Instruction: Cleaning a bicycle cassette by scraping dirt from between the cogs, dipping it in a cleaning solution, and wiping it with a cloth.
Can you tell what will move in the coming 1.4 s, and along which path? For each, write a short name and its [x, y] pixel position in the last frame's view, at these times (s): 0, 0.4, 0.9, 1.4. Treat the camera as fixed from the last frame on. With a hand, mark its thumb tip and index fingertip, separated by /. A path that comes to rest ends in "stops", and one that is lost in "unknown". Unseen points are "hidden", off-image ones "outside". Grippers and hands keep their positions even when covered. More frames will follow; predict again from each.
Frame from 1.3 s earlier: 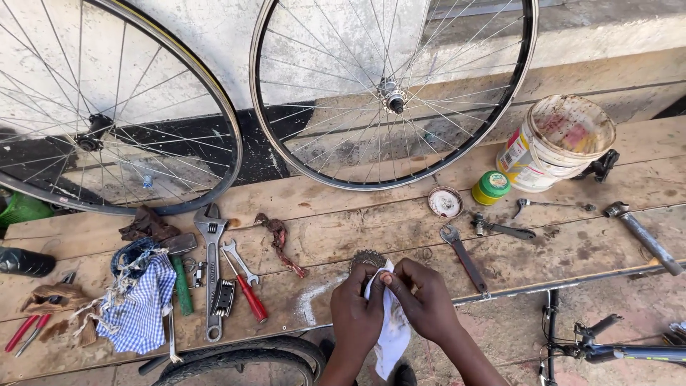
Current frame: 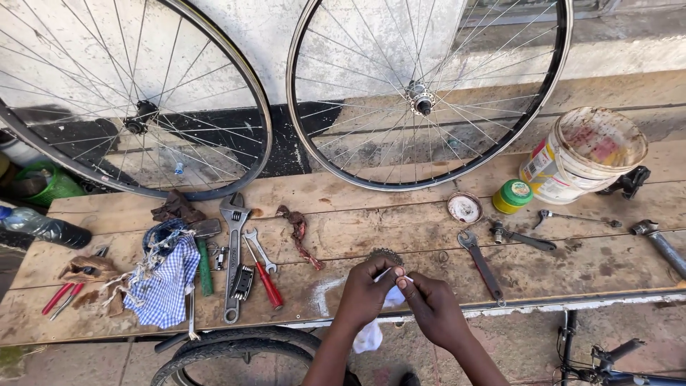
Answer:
white cloth: [377, 316] [391, 293] [382, 295] [417, 259]
left hand: [400, 270]/[401, 278] [387, 252]/[390, 267] [384, 250]/[381, 270] [376, 261]/[381, 259]
right hand: [401, 281]/[414, 301] [398, 282]/[413, 303] [397, 279]/[408, 302] [428, 251]/[428, 273]

